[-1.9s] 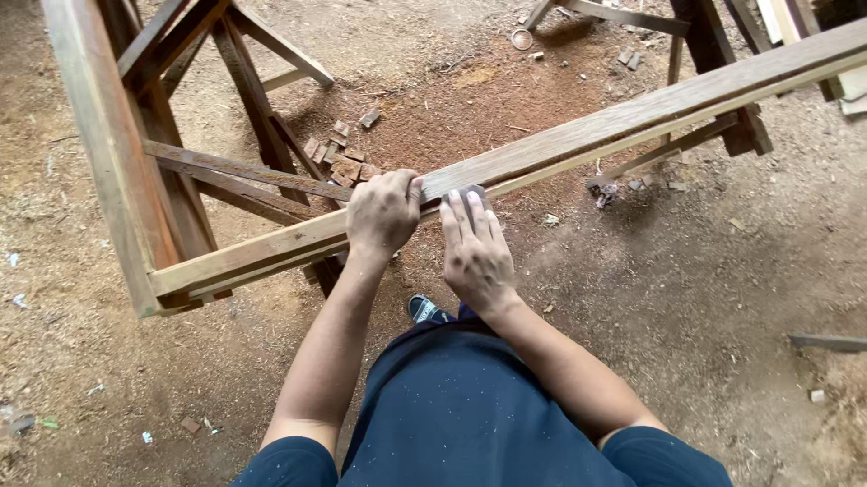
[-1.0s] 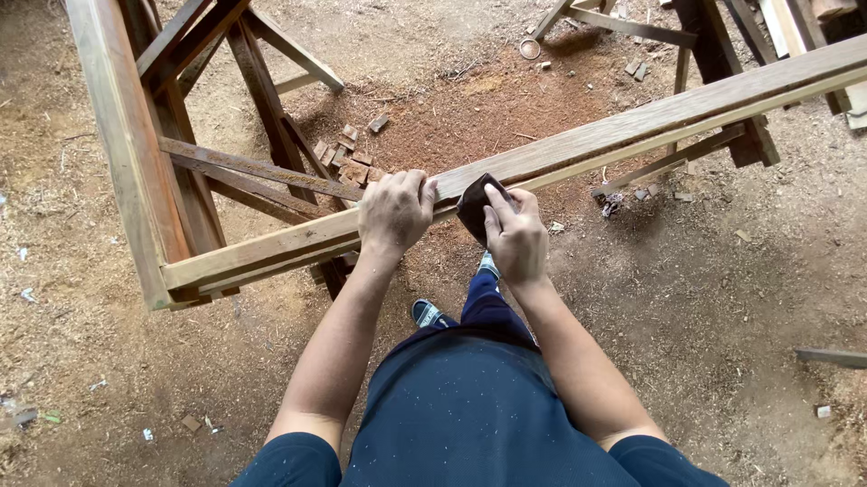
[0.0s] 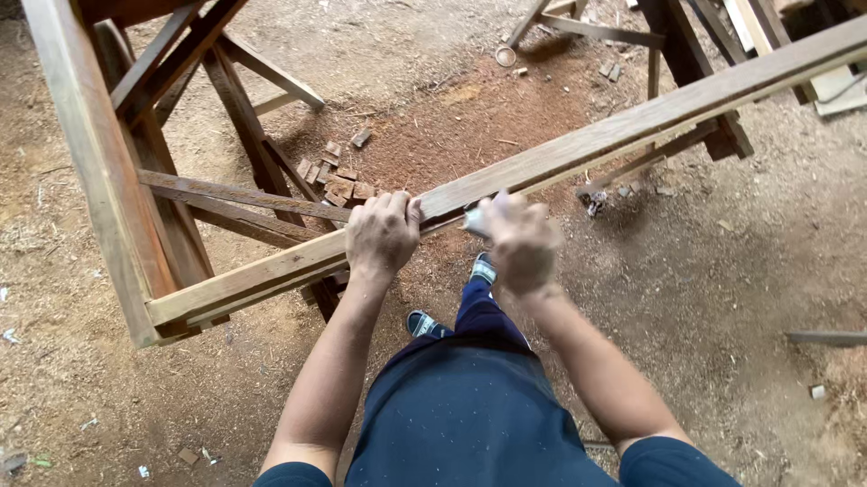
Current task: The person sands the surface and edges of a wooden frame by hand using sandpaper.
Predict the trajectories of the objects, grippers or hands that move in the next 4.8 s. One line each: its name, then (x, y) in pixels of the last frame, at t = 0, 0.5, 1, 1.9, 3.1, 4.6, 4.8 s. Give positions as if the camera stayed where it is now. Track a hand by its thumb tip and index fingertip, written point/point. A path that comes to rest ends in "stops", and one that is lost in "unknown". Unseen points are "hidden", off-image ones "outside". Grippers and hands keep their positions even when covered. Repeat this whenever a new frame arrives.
folded dark sandpaper: (482, 218) (534, 203) (543, 196) (553, 198) (523, 136) (522, 160) (607, 131)
long loose wooden strip: (634, 127) (633, 132) (634, 133) (647, 130) (624, 122) (622, 111) (624, 111)
left hand: (417, 201)/(404, 208) (415, 202)/(404, 211) (413, 199)/(398, 212) (509, 222)/(493, 164) (508, 142)/(508, 134) (488, 179)/(476, 150) (496, 187)/(474, 154)
right hand: (479, 221)/(486, 206) (517, 198)/(526, 198) (533, 186)/(536, 186) (571, 184)/(556, 188) outside (526, 180)/(525, 160) (587, 147)/(598, 133)

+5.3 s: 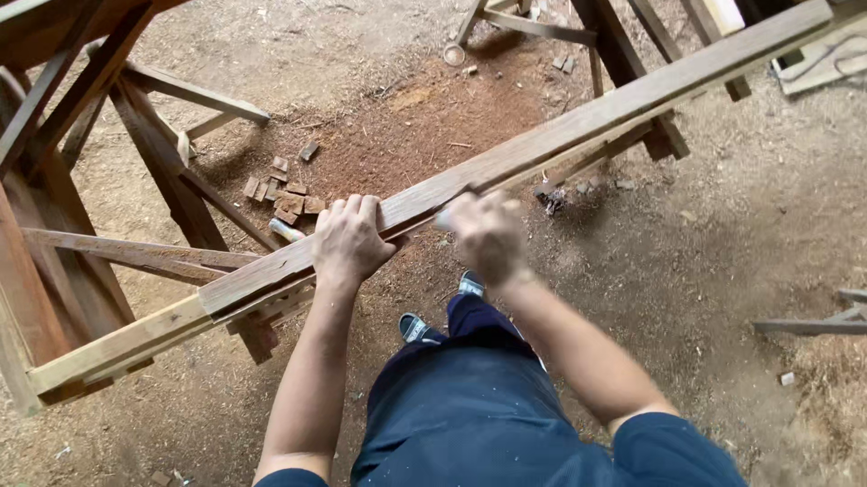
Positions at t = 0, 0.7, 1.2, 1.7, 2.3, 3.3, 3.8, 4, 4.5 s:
folded dark sandpaper: (454, 212) (573, 161) (552, 179) (553, 173) (581, 162) (601, 138) (622, 145) (623, 140) (621, 138)
long loose wooden strip: (508, 162) (494, 172) (495, 177) (495, 173) (505, 163) (503, 160) (481, 181) (476, 179) (471, 180)
left hand: (400, 239)/(369, 216) (399, 244)/(370, 225) (481, 228)/(467, 153) (517, 195)/(509, 133) (518, 175)/(498, 145) (538, 194)/(515, 118) (549, 184)/(522, 138) (553, 168)/(529, 140) (565, 182)/(527, 129)
right hand: (455, 202)/(455, 211) (568, 156)/(554, 166) (555, 169)/(538, 177) (554, 171)/(548, 173) (591, 153)/(575, 162) (614, 138)/(594, 144) (632, 131)/(619, 146) (615, 137)/(612, 139) (623, 134)/(616, 132)

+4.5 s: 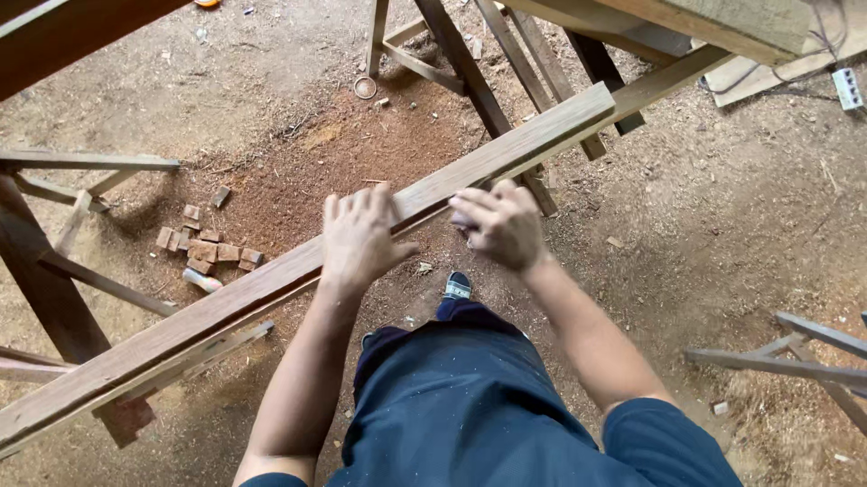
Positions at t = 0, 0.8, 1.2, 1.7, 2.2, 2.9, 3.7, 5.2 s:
folded dark sandpaper: (466, 212) (586, 151) (584, 154) (598, 150) (612, 134) (598, 122) (500, 192) (441, 224)
long loose wooden strip: (314, 260) (306, 263) (306, 264) (307, 262) (307, 257) (301, 263) (312, 257) (287, 268)
left hand: (420, 254)/(377, 201) (422, 233)/(390, 202) (421, 236)/(388, 204) (422, 236)/(388, 205) (424, 234)/(389, 196) (427, 235)/(393, 197) (425, 232)/(394, 192) (393, 235)/(390, 170)
right hand: (467, 209)/(462, 206) (591, 144)/(578, 148) (589, 151)/(572, 160) (602, 146)/(585, 145) (619, 131)/(607, 125) (603, 130)/(622, 109) (491, 225)/(510, 172) (428, 239)/(454, 198)

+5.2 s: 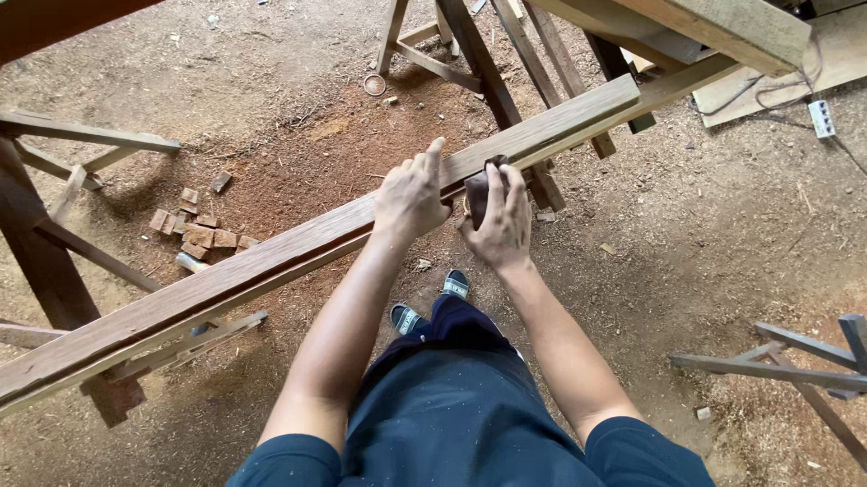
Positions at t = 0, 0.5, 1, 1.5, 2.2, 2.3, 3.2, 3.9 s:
folded dark sandpaper: (481, 193) (479, 202) (464, 215) (497, 198) (517, 181) (518, 179) (554, 173) (613, 135)
long loose wooden strip: (329, 231) (321, 232) (321, 229) (333, 226) (351, 216) stops
left hand: (432, 204)/(435, 139) (447, 207)/(435, 149) (434, 188)/(432, 152) (441, 193)/(435, 160) (433, 207)/(421, 164) stops
right hand: (467, 209)/(496, 168) (482, 226)/(489, 181) (470, 241)/(466, 189) (508, 224)/(503, 173) (518, 203)/(534, 152) (525, 197)/(538, 151) (572, 182)/(570, 151) (610, 160)/(626, 110)

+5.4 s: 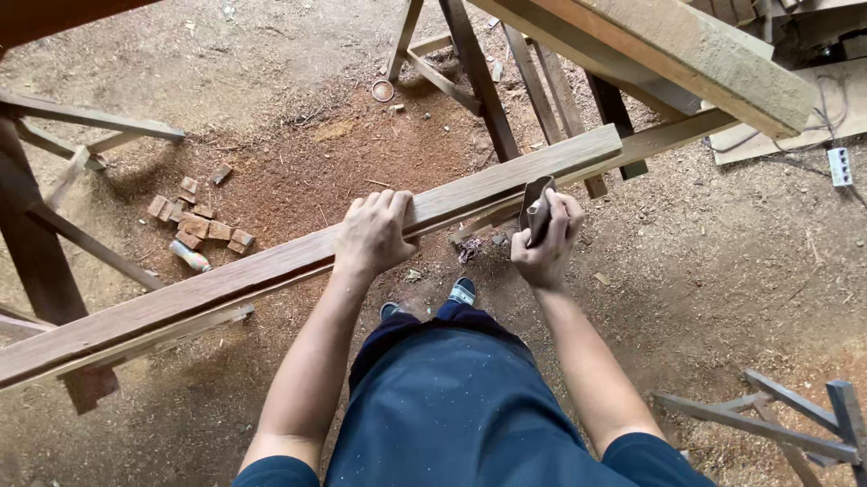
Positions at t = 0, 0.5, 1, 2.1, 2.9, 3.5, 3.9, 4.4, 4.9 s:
folded dark sandpaper: (536, 210) (519, 205) (484, 217) (514, 207) (497, 203) (456, 231) (404, 253) (402, 253) (472, 239)
long loose wooden strip: (309, 252) (293, 259) (311, 247) (322, 241) (318, 240) (312, 242) (292, 252) (287, 257) (274, 277)
left hand: (411, 234)/(404, 203) (411, 239)/(401, 197) (414, 235)/(400, 198) (413, 234)/(400, 193) (412, 233)/(402, 192) (403, 231)/(395, 193) (404, 234)/(389, 199) (397, 230)/(396, 185) (293, 288)/(263, 268)
right hand: (529, 226)/(542, 193) (520, 224)/(530, 183) (497, 229)/(496, 200) (507, 223)/(521, 181) (498, 209)/(512, 186) (469, 223)/(469, 210) (423, 246)/(418, 240) (413, 252)/(411, 236) (474, 245)/(474, 228)

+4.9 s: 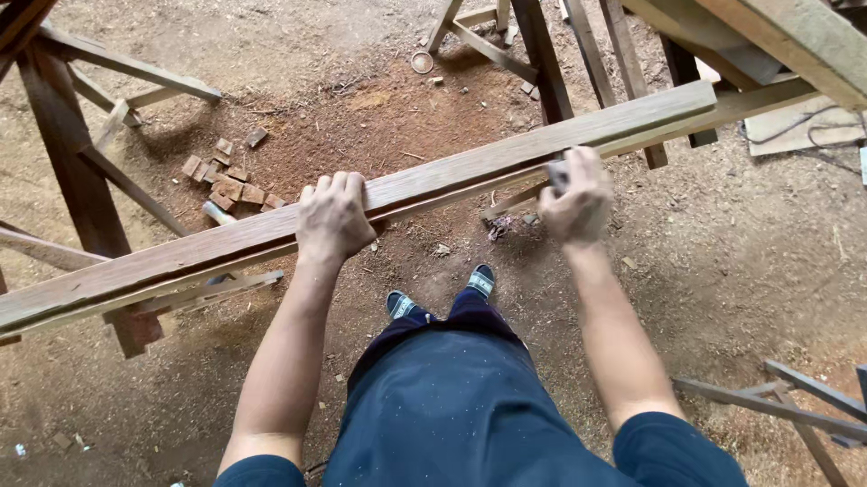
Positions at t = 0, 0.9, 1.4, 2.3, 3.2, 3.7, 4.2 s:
folded dark sandpaper: (558, 174) (527, 181) (512, 187) (426, 225) (457, 206) (468, 201) (481, 196)
long loose wooden strip: (363, 200) (341, 202) (349, 203) (336, 200) (346, 200) (356, 197) (352, 196)
right hand: (559, 182)/(561, 163) (521, 178)/(523, 168) (513, 187)/(514, 173) (433, 210)/(433, 191) (464, 197)/(468, 189) (460, 205)/(459, 193) (481, 195)/(483, 178)

